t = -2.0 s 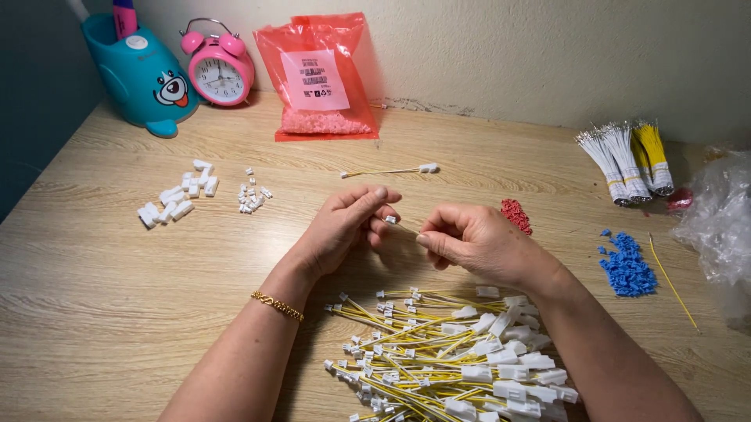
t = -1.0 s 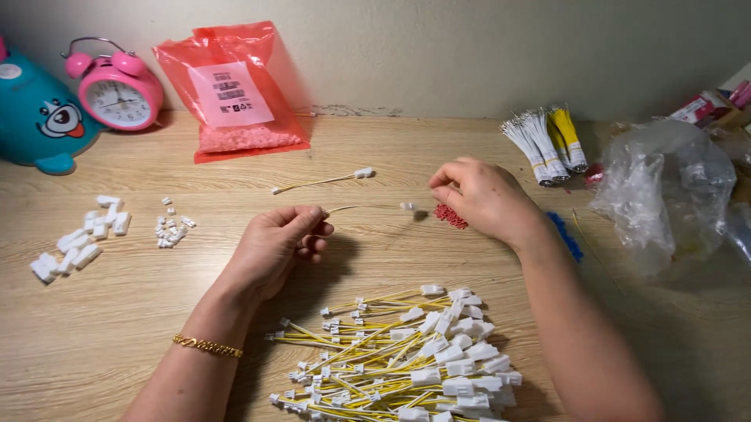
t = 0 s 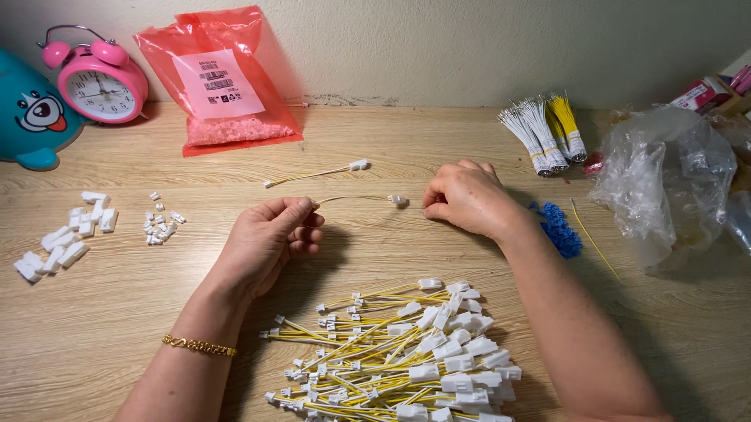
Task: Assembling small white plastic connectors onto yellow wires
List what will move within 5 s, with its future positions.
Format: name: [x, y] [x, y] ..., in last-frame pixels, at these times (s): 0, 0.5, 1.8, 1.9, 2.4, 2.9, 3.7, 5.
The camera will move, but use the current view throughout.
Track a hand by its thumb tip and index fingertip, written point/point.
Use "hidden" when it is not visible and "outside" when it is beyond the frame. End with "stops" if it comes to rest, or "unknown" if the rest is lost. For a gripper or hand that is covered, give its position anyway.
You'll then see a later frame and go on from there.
right hand: [425, 210]/[431, 212] [421, 202]/[432, 207] [334, 207]/[322, 204] [332, 205]/[318, 198] [325, 205]/[308, 182] [320, 208]/[309, 184] [313, 201]/[312, 193] [326, 208]/[318, 201]

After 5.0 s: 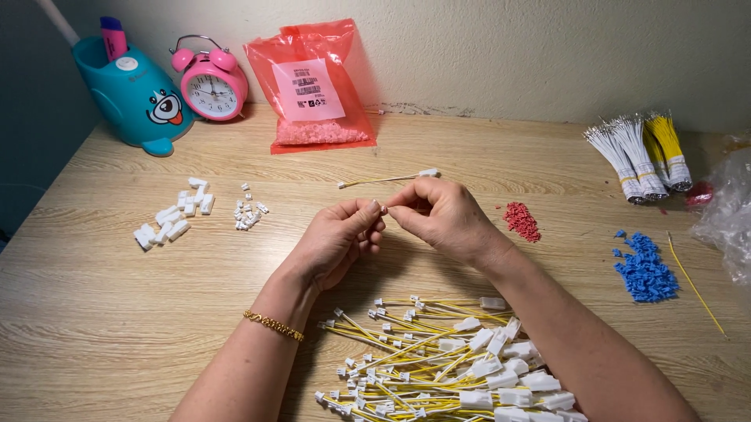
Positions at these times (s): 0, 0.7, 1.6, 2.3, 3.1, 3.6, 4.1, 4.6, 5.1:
yellow wire with white connectors: [415, 209] [418, 204] [395, 185] [386, 187] stops
yellow wire with white connectors: hidden hidden [413, 282] [437, 220] [415, 196] [415, 199] [409, 200] [398, 203] [400, 197]
left hand: [378, 202]/[382, 216] [383, 201]/[382, 210] [361, 194]/[362, 186] [389, 207]/[397, 223] [372, 198]/[379, 206] [375, 198]/[382, 205] [376, 200]/[384, 204] [380, 196]/[389, 200] [378, 197]/[380, 203]
right hand: [397, 214]/[390, 206] [395, 213]/[390, 207] [395, 291]/[406, 284] [403, 219]/[415, 217] [503, 208]/[502, 209] [493, 194]/[500, 203] [412, 197]/[410, 192] [384, 213]/[383, 202] [393, 199]/[393, 191]

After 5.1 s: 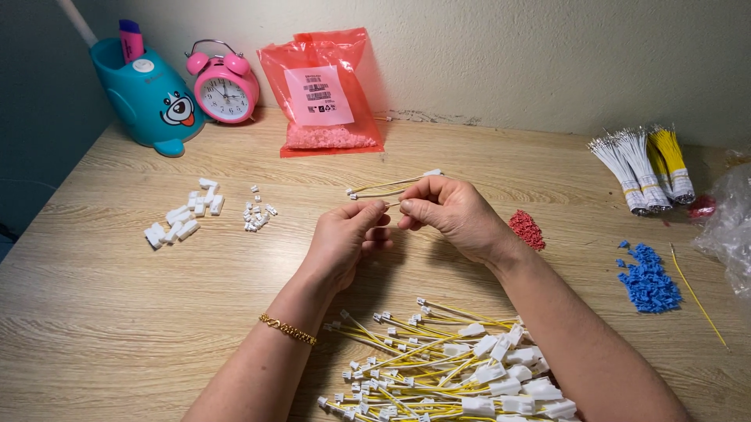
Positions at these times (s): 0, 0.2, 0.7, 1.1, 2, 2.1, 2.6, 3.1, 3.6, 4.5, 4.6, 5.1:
yellow wire with white connectors: [407, 203] [408, 206] [420, 205] stops
right hand: [401, 205]/[401, 196] [401, 205]/[399, 193] [395, 205]/[396, 201] [390, 210]/[390, 208] [391, 211]/[392, 210] [392, 211]/[392, 209] [391, 212]/[390, 207] [393, 214]/[390, 206] [393, 209]/[391, 205] [400, 210]/[397, 206] stops

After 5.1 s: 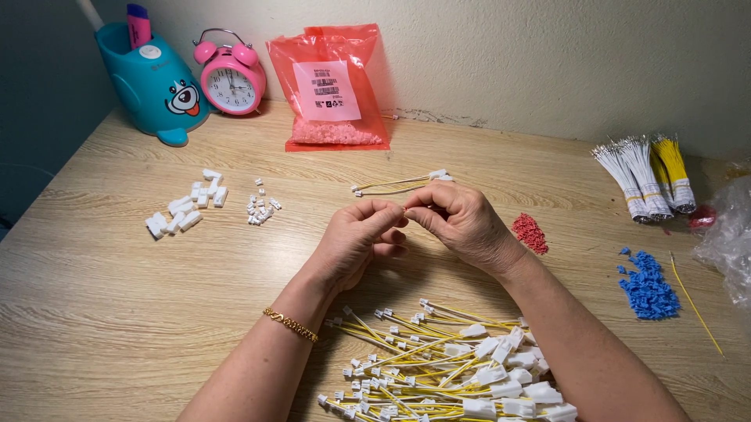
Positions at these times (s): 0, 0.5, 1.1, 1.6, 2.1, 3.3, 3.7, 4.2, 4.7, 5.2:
yellow wire with white connectors: [432, 209] [431, 210] [430, 210] [431, 212] [429, 215] [431, 211] [425, 201] [407, 199] stops
yellow wire with white connectors: hidden hidden hidden hidden hidden hidden hidden [463, 313] [471, 246] [435, 220]
left hand: [402, 207]/[400, 213] [400, 209]/[400, 214] [396, 205]/[401, 213] [396, 207]/[401, 214] [396, 211]/[399, 218] [395, 208]/[399, 216] [398, 202]/[398, 208] [358, 183]/[344, 175] [374, 191]/[382, 189] [402, 219]/[402, 207]
right hand: [406, 212]/[405, 208] [401, 212]/[400, 209] [409, 212]/[410, 212] [407, 213]/[407, 212] [401, 215]/[400, 214] [411, 217]/[404, 210] [404, 208]/[401, 201] [458, 315]/[468, 315] [468, 251]/[475, 256] [434, 223]/[436, 229]

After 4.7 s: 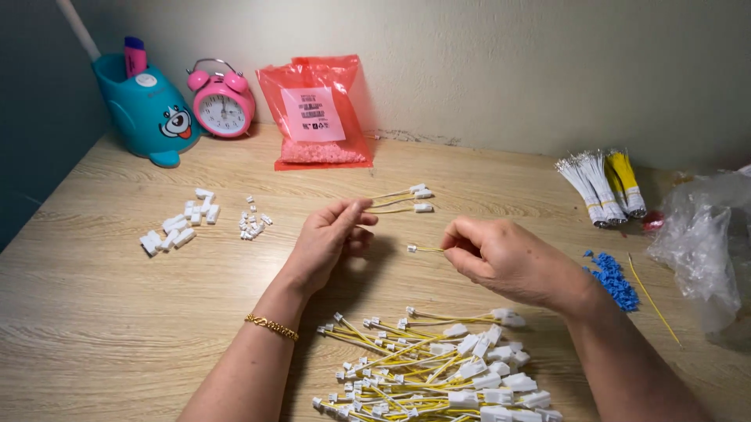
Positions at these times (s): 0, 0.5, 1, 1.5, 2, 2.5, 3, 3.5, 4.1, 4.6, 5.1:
yellow wire with white connectors: [451, 250] [418, 229] [419, 236] [419, 236] [419, 236] [420, 237] [417, 234] [413, 235] [414, 236] [428, 232] [427, 234]
left hand: [361, 204]/[368, 202] [387, 230]/[387, 218] [381, 222]/[378, 220] [377, 220]/[377, 219] [376, 222]/[377, 219] [378, 222]/[379, 219] [380, 220]/[380, 217] [385, 222]/[382, 220] [381, 225]/[381, 220] [388, 224]/[381, 214] [396, 229]/[388, 219]
right hand: [448, 254]/[454, 259] [416, 231]/[419, 237] [512, 232]/[508, 231] [499, 247]/[494, 248] [487, 232]/[489, 232] [476, 233]/[487, 237] [428, 236]/[430, 229] [414, 240]/[421, 230] [411, 222]/[411, 217] [409, 231]/[402, 213] [404, 231]/[395, 209]

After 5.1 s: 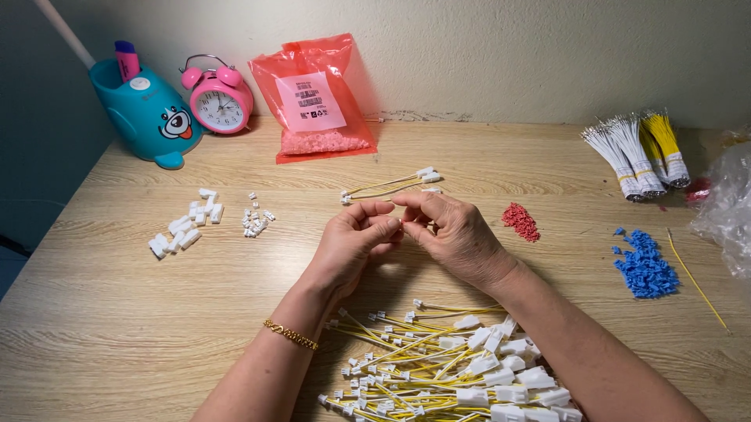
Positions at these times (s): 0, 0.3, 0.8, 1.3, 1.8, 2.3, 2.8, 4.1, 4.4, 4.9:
yellow wire with white connectors: [429, 224] [428, 224] [428, 222] [428, 224] [427, 224] [427, 232] [429, 225] [399, 206] stops
yellow wire with white connectors: hidden hidden hidden hidden hidden hidden hidden [448, 239] [446, 242] [434, 229]
left hand: [397, 220]/[390, 210] [395, 218]/[390, 209] [392, 218]/[387, 206] [395, 222]/[389, 211] [391, 222]/[386, 207] [392, 225]/[387, 209] [391, 224]/[386, 208] [395, 222]/[403, 215] [410, 240]/[412, 229] [396, 223]/[398, 223]
right hand: [403, 223]/[392, 200] [403, 221]/[394, 198] [401, 220]/[394, 197] [401, 226]/[391, 207] [399, 221]/[398, 218] [398, 230]/[396, 230] [405, 230]/[401, 224] [425, 243]/[436, 245] [422, 248]/[431, 248] [435, 209]/[436, 213]

